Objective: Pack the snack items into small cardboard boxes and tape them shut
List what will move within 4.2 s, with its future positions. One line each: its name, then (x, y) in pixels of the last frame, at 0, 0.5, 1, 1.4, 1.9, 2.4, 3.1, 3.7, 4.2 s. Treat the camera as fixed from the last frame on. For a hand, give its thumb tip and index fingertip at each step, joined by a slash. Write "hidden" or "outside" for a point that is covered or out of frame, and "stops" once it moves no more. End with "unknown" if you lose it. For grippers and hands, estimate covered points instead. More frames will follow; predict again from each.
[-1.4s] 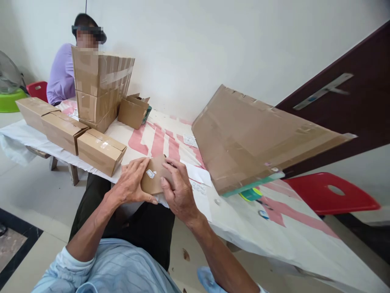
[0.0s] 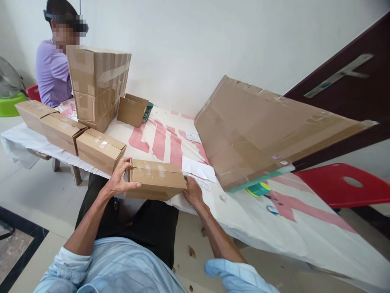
green utility knife: hidden (165, 169) (163, 166) (205, 169) (183, 190) (185, 190) (189, 190) stops
left hand: (141, 186)/(135, 170) (142, 190)/(137, 172) (142, 190)/(138, 172) (138, 189)/(136, 166) (138, 188)/(136, 152) (137, 179)/(137, 156) (142, 172)/(144, 159) (145, 194)/(142, 157) (147, 194)/(142, 154)
right hand: (184, 180)/(182, 179) (167, 170)/(167, 172) (165, 167)/(167, 170) (206, 169)/(208, 170) (186, 176)/(180, 173) (171, 197)/(169, 196) (163, 196)/(159, 198) (180, 181)/(182, 185) (160, 185)/(157, 180)

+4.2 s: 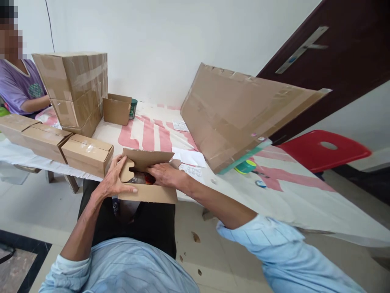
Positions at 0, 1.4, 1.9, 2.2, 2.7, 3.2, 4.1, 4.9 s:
small cardboard box: (146, 177) (147, 173) (148, 175) (147, 173) (147, 173) (147, 173) (153, 163) (129, 139)
red snack packet: (144, 178) (143, 175) (151, 154) (153, 132) (140, 130) (143, 105) (118, 122) (113, 116)
left hand: (138, 193)/(129, 155) (139, 179)/(131, 150) (137, 167)/(130, 140) (138, 137)/(137, 134) (134, 130)/(129, 132) (133, 113)/(129, 113) (113, 116)/(110, 118) (111, 109)/(109, 110)
right hand: (152, 182)/(148, 177) (154, 177)/(151, 178) (166, 141)/(173, 146) (176, 116)/(172, 126) (150, 129)/(154, 133) (163, 114)/(161, 114) (169, 146)/(176, 151) (142, 125)/(148, 127)

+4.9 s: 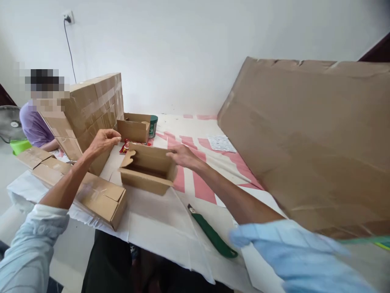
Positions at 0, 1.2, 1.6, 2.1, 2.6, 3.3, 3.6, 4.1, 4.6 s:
small cardboard box: (148, 168) (138, 134) stops
small cardboard box: (101, 200) (101, 200) (102, 196) (163, 225) (167, 216) (161, 231) (158, 242) (162, 240) (165, 241)
green utility knife: (212, 233) (209, 229) (206, 225) (211, 233) (214, 241) outside stops
small white sticker: hidden hidden hidden hidden hidden (134, 224) (134, 224) (150, 230) (153, 240)
left hand: (121, 140)/(120, 140) (134, 159)/(141, 140) (83, 206)/(107, 178) (142, 247)/(150, 190) (132, 247)/(136, 201) (134, 271)/(131, 215) (147, 280)/(141, 220) (157, 285)/(148, 225) (158, 286)/(150, 226)
right hand: (163, 155)/(172, 158) (208, 235)/(207, 225) (206, 232)/(205, 224) (206, 233)/(205, 223) (207, 236)/(204, 225) (214, 222)/(210, 215) (155, 261)/(149, 254) (151, 238)/(155, 243) (150, 236)/(150, 242)

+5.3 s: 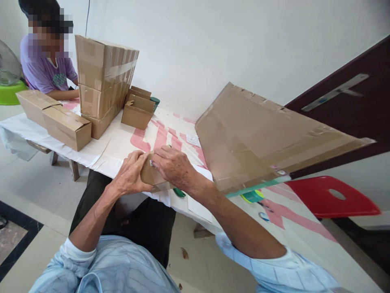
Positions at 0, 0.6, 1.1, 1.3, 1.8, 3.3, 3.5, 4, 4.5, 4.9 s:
small cardboard box: (157, 173) (157, 173) (157, 173) (161, 168) (142, 166) (145, 164) (144, 165) (163, 173) (166, 173) (169, 173)
small white sticker: (152, 162) (154, 162) (156, 161) (172, 145) (226, 186) (199, 187) (205, 188) hidden hidden hidden
left hand: (152, 188)/(154, 156) (153, 189)/(155, 157) (153, 189)/(156, 156) (149, 187)/(152, 154) (128, 172)/(123, 144) (134, 172)/(129, 145) (132, 173)/(126, 144) (147, 187)/(141, 150) (162, 196)/(160, 153) (164, 194)/(166, 153)
right hand: (155, 159)/(153, 164) (155, 164)/(152, 166) (156, 156)/(155, 162) (172, 143)/(172, 151) (221, 184)/(219, 187) (198, 187)/(194, 190) (203, 190)/(197, 187) (189, 171)/(186, 164) (172, 167)/(168, 157) (173, 167)/(162, 161)

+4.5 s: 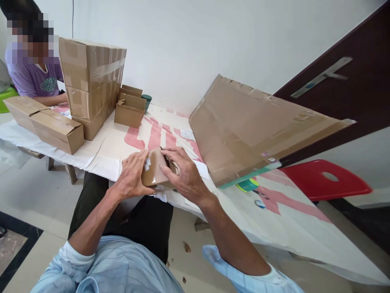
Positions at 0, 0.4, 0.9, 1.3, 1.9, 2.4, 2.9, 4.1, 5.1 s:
small cardboard box: (157, 169) (160, 169) (159, 170) (160, 168) (149, 176) (148, 173) (149, 173) (149, 173) (148, 170)
green utility knife: (177, 183) (177, 183) (177, 183) (177, 183) (177, 183) (177, 183) (182, 161) (196, 164) hidden
left hand: (155, 192)/(150, 150) (157, 191)/(155, 150) (157, 191)/(158, 152) (151, 188)/(152, 151) (128, 188)/(126, 154) (131, 177)/(125, 159) (133, 172)/(129, 159) (132, 174)/(130, 152) (131, 178)/(129, 146)
right hand: (162, 164)/(157, 154) (163, 164)/(152, 158) (160, 166)/(153, 166) (172, 165)/(164, 160) (168, 176)/(169, 165) (174, 175)/(174, 172) (184, 168)/(179, 169) (193, 163)/(191, 165) (159, 194)/(155, 196)

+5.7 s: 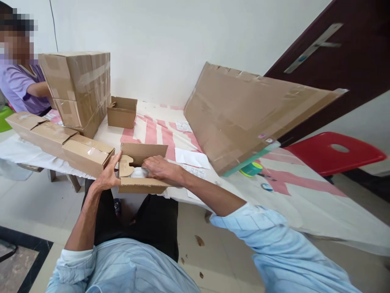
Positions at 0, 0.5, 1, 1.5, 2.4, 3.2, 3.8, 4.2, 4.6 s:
small cardboard box: (143, 169) (145, 171) (147, 171) (147, 171) (147, 171) (156, 159) (156, 159) (158, 131) (125, 120)
pink and white soft pack: (140, 173) (141, 174) (160, 144) (142, 118) (146, 89) (124, 124) (123, 124) (126, 117) hidden
left hand: (126, 182)/(122, 150) (127, 184)/(124, 151) (125, 161)/(120, 131) (131, 122)/(122, 104) (132, 97)/(128, 75) (121, 125)/(118, 117) (129, 133)/(129, 128) (124, 114)/(123, 112) (111, 123)/(111, 121)
right hand: (148, 175)/(146, 174) (145, 178)/(137, 170) (166, 143)/(163, 127) (163, 114)/(150, 115) (168, 84)/(159, 81) (164, 154)/(158, 151) (169, 150)/(166, 157) (172, 131)/(172, 137) (145, 115)/(143, 115)

